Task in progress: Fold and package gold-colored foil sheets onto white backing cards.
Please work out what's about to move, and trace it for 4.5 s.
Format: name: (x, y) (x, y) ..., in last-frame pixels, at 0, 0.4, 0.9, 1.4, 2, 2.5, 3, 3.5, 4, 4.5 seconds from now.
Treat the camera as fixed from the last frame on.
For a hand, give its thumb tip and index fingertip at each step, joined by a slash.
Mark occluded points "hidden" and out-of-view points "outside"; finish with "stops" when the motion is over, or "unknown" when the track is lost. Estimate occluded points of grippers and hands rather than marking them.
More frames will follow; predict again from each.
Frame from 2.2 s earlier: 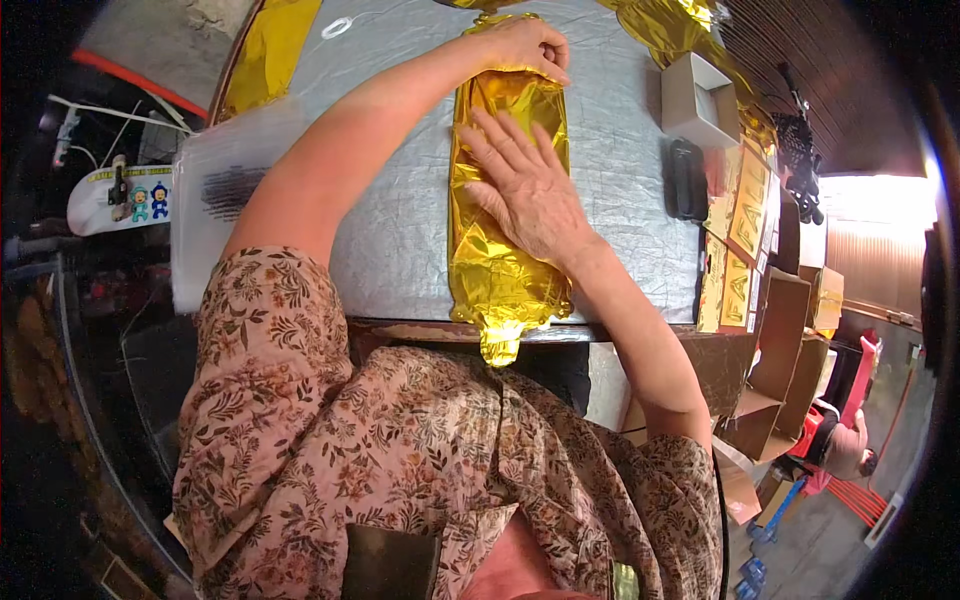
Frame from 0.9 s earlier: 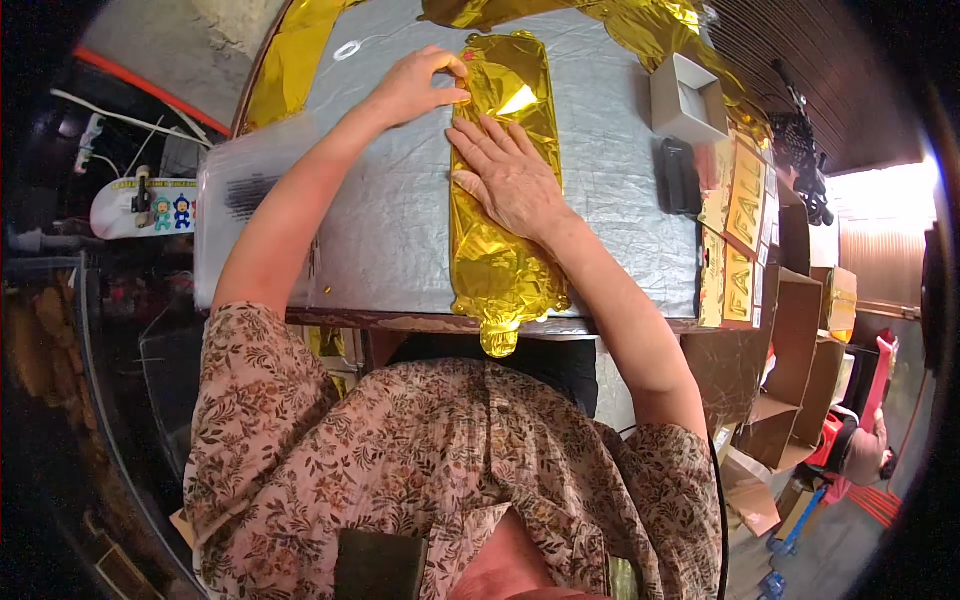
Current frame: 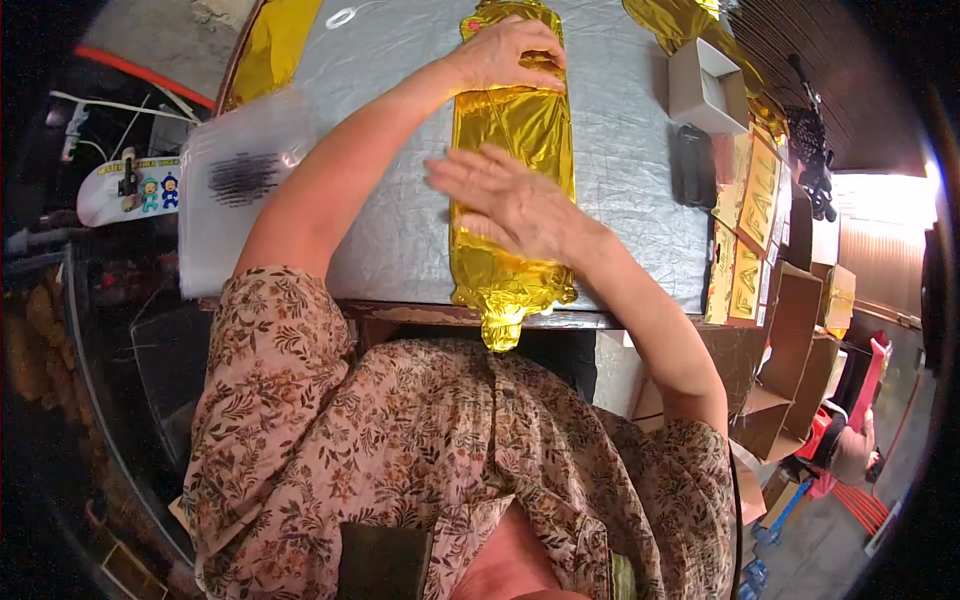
gold foil balloon sheet: (513, 162) (505, 162) (502, 161) (505, 159) (499, 162) (503, 153) (519, 63) (520, 75) (493, 87) (459, 102)
left hand: (557, 85)/(557, 64) (551, 82)/(552, 61) (514, 79)/(524, 57) (446, 166)/(484, 148) (479, 174)/(514, 141) (478, 154)/(509, 124) (504, 94)/(492, 91) (470, 112)/(459, 111) (450, 133)/(432, 141) (430, 155)/(413, 163)
right hand: (458, 228)/(435, 174) (587, 138)/(550, 117) (568, 142)/(539, 127) (569, 142)/(535, 126) (560, 144)/(530, 128) (560, 138)/(552, 122) (555, 129)/(564, 125) (563, 130)/(569, 128) (540, 132)/(545, 133) (462, 133)/(487, 84)

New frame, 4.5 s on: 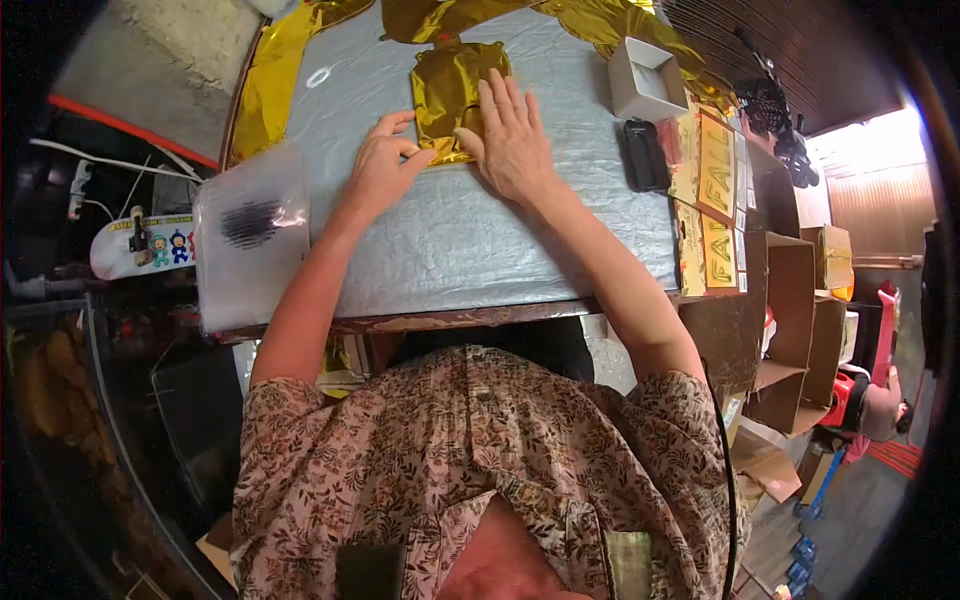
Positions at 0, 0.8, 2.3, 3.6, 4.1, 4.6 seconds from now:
gold foil balloon sheet: (459, 102) (521, 108) (505, 122) (487, 218) stops
left hand: (430, 155)/(413, 163) (484, 98)/(492, 84) unknown
right hand: (462, 133)/(487, 84) (514, 138)/(558, 103) (533, 97)/(543, 101) (543, 252)/(534, 234) (549, 247)/(537, 228) (532, 200)/(534, 180)

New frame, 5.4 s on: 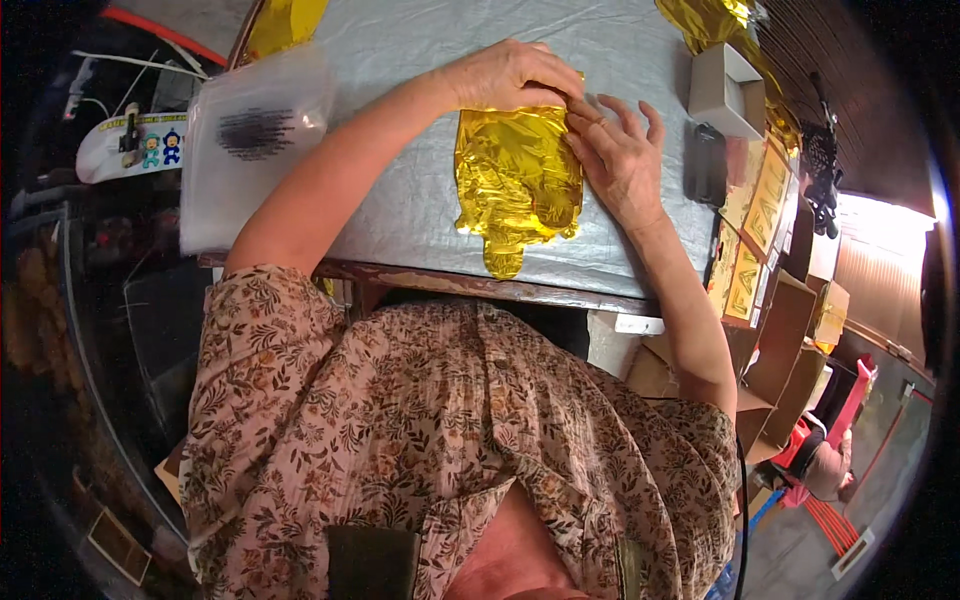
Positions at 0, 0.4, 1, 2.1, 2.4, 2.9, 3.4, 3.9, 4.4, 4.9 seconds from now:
gold foil balloon sheet: (519, 162) (515, 159) (516, 156) (515, 154) (515, 148) (518, 149) (517, 137) (520, 147) stops
left hand: (558, 101)/(580, 93) (551, 108)/(569, 101) (555, 110)/(575, 104) (549, 96)/(570, 85) (419, 159)/(446, 144) (460, 156)/(509, 146) (439, 147)/(491, 135) (452, 171)/(489, 130) (447, 159)/(455, 145) (447, 160)/(466, 149)
right hand: (572, 138)/(573, 117) (597, 109)/(598, 89) (579, 67)/(594, 75) (580, 160)/(568, 138) (578, 155)/(568, 134) (580, 152)/(568, 132) (594, 166)/(581, 134) (599, 167)/(582, 152) (593, 165)/(580, 153) (589, 168)/(579, 152)

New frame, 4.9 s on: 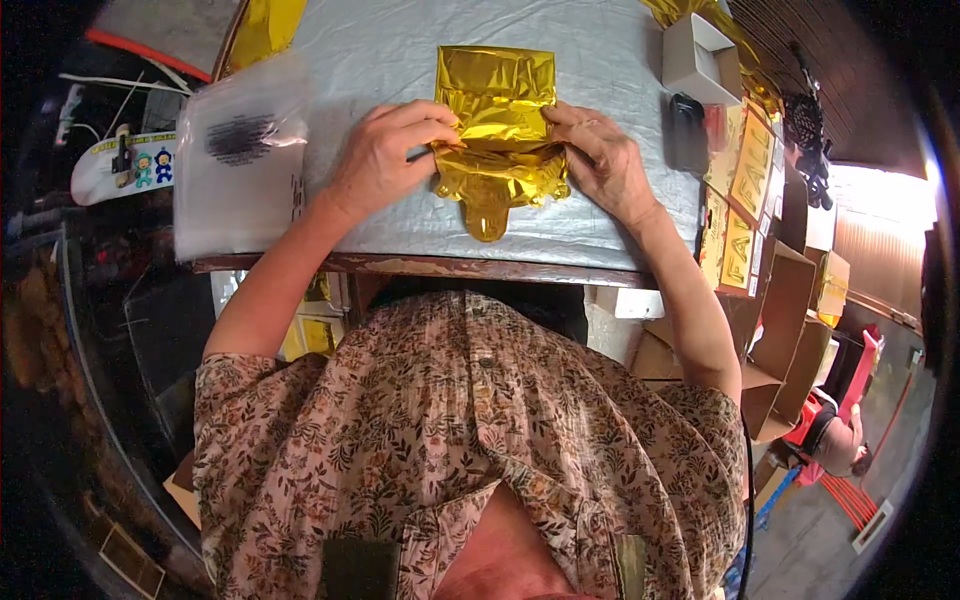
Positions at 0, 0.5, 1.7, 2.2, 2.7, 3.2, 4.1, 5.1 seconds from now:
gold foil balloon sheet: (497, 132) (495, 121) (503, 105) stops
left hand: (429, 148)/(447, 136) (423, 146)/(441, 128) (457, 132)/(426, 142) (460, 130)/(432, 134) (450, 131)/(426, 139) (435, 122)/(416, 121) (488, 139)/(488, 85) (479, 136)/(487, 83)
right hand: (571, 147)/(559, 131) (572, 152)/(566, 136) (552, 137)/(561, 145) (495, 166)/(522, 95) (488, 166)/(527, 96) unknown

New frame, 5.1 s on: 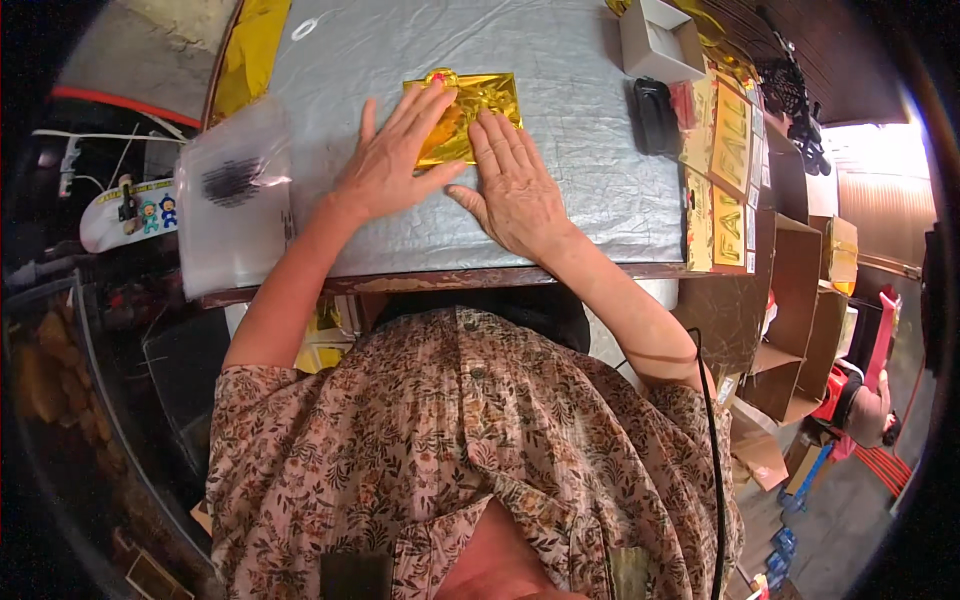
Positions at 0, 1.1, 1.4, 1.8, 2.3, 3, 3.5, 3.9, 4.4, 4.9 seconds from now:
gold foil balloon sheet: (462, 120) (479, 183) (486, 168) (499, 166) (500, 159) (455, 110) (463, 114) (467, 134) (466, 156) (455, 152)
left hand: (448, 154)/(448, 101) (442, 89)/(476, 113) (447, 97)/(464, 108) (435, 83)/(475, 110) (432, 78)/(481, 105) (373, 131)/(396, 105) (453, 136)/(413, 71) (439, 184)/(452, 143) (482, 233)/(489, 204) (490, 230)/(484, 193)
right hand: (451, 190)/(481, 124) (500, 161)/(512, 173) (538, 145)/(539, 155) (560, 142)/(552, 149) (566, 137)/(560, 148) (520, 146)/(497, 127) (522, 177)/(532, 74) (532, 190)/(509, 116) (528, 189)/(503, 152) (518, 197)/(497, 166)

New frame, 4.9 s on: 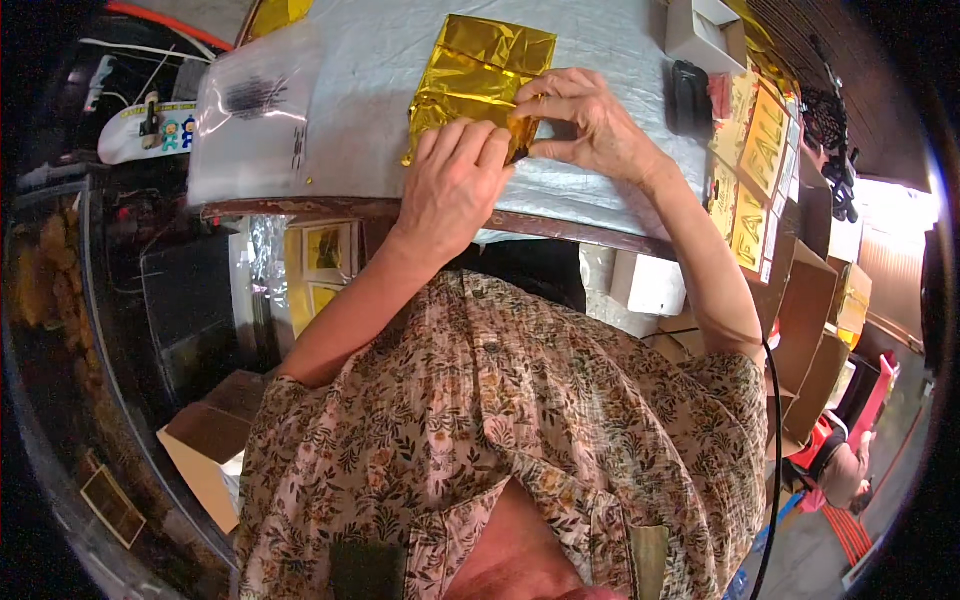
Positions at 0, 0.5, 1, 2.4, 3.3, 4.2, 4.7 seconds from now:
gold foil balloon sheet: (480, 93) (474, 90) (475, 87) (488, 72) (488, 71) (482, 85) (495, 89)
left hand: (502, 175)/(502, 135) (495, 168)/(502, 149) (509, 159)/(505, 138) (488, 112)/(461, 118) (475, 137)/(474, 122) (500, 101)/(482, 101) (447, 50)/(455, 65)
right hand: (537, 150)/(521, 115) (541, 140)/(518, 111) (537, 136)/(523, 116) (532, 120)/(539, 113) (531, 138)/(511, 116) (540, 134)/(546, 123) (549, 136)/(553, 128)

